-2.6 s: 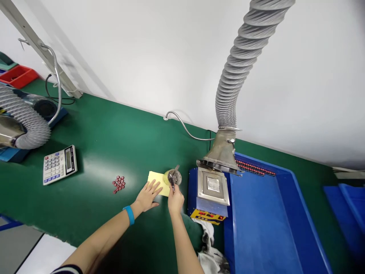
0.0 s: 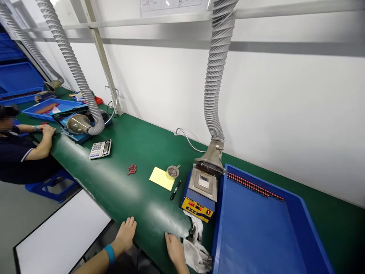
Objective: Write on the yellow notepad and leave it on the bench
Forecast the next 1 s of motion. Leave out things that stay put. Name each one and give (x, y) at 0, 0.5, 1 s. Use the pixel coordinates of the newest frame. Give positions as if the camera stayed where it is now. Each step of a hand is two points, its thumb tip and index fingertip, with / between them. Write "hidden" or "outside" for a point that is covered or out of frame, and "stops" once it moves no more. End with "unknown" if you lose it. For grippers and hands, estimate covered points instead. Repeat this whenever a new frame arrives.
left hand: (128, 240)/(136, 222) (162, 255)/(172, 251) (116, 228)/(127, 220)

